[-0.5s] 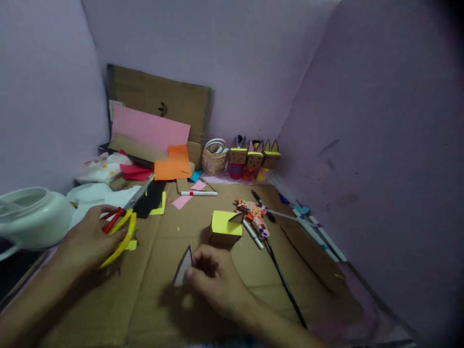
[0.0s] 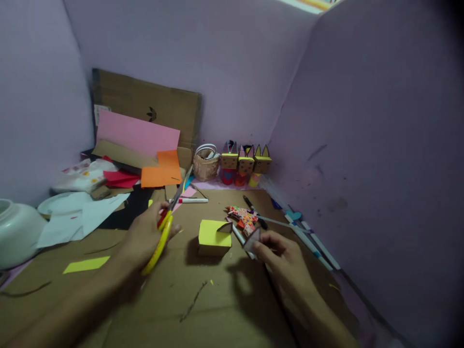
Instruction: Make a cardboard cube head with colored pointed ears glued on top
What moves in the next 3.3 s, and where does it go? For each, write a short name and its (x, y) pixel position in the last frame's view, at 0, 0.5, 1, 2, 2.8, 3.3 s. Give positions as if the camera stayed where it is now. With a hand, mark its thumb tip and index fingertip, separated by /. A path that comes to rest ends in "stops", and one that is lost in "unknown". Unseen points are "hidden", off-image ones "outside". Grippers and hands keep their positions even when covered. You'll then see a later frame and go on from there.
scissors with red and yellow handles: (167, 215) (167, 223) (163, 225) stops
pale triangular ear with dark edges: (252, 242) (237, 257) stops
left hand: (180, 224)/(174, 211) (170, 234)/(173, 215) (210, 249)/(214, 223) (211, 251)/(214, 227) stops
right hand: (253, 246)/(251, 253) (231, 230)/(230, 217) (226, 221)/(224, 223) (225, 230)/(222, 228) (227, 226)/(226, 221) (224, 221)/(226, 227)

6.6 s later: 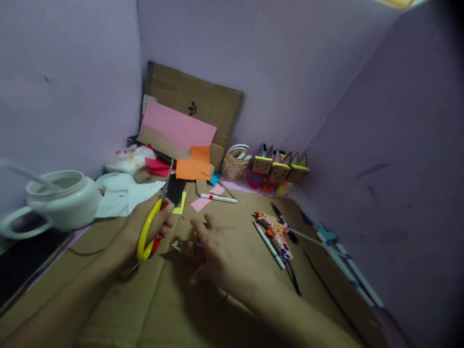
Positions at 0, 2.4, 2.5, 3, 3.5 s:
scissors with red and yellow handles: (160, 205) (185, 218) (187, 219) (206, 253) (187, 234)
pale triangular ear with dark edges: hidden (237, 262) (231, 257) (222, 250) (213, 243)
left hand: (177, 204)/(171, 209) (202, 229)/(195, 217) (205, 235)/(198, 220) (216, 264)/(214, 240) (206, 242)/(200, 228)
right hand: (195, 280)/(193, 227) (237, 257)/(215, 241) (231, 253)/(212, 235) (217, 233)/(211, 226) (228, 236)/(215, 226)

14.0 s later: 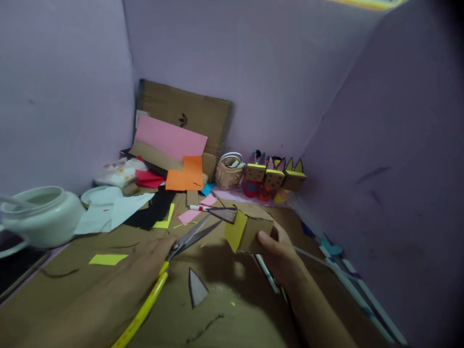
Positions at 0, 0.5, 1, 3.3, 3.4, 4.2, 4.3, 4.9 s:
cardboard cube with yellow top and one pointed ear: (249, 230) (245, 237) (248, 238) (235, 231) (224, 236) (221, 242) (221, 242) (227, 252)
scissors with red and yellow handles: hidden hidden (167, 261) hidden hidden (159, 227) stops
pale triangular ear with dark edges: (196, 289) (196, 289) (196, 289) (196, 289) (196, 289) (195, 291) (193, 267) (214, 223)
right hand: (262, 235)/(252, 206) (257, 246)/(245, 213) (258, 247)/(246, 213) (241, 248)/(237, 220) (237, 252)/(236, 226) (230, 260)/(232, 237) (231, 265)/(231, 240) (226, 265)/(234, 223)

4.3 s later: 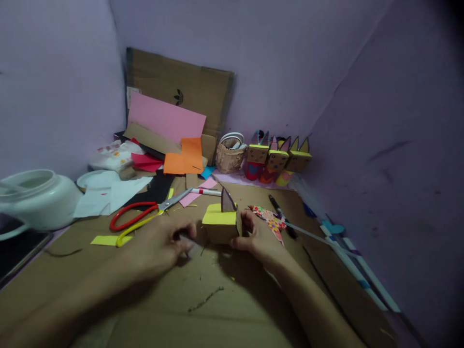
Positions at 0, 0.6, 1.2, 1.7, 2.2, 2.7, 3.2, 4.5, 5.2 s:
cardboard cube with yellow top and one pointed ear: (221, 223) (227, 232) (226, 233) (225, 232) (224, 230) (227, 233) stops
pale triangular ear with dark edges: (193, 246) (213, 203) (218, 212) (218, 215) (215, 207) (216, 211) (217, 212) (194, 214) (189, 213)
floral patterned hot glue gun: (270, 220) (270, 220) (270, 220) (270, 220) (270, 220) (270, 220) (270, 220) (304, 196) hidden
left hand: (186, 243)/(191, 244) (214, 210)/(230, 199) (213, 220)/(226, 189) (216, 217)/(216, 224) (210, 212)/(216, 216) (215, 219)/(217, 221) (213, 219)/(216, 223) (188, 215)/(193, 205) (211, 247)/(220, 222)
right hand: (231, 244)/(231, 220) (226, 244)/(234, 204) (226, 234)/(230, 213) (236, 223)/(237, 218) (239, 221)/(240, 222) (243, 225)/(244, 227) (244, 227)/(241, 224) (290, 217)/(285, 212) unknown

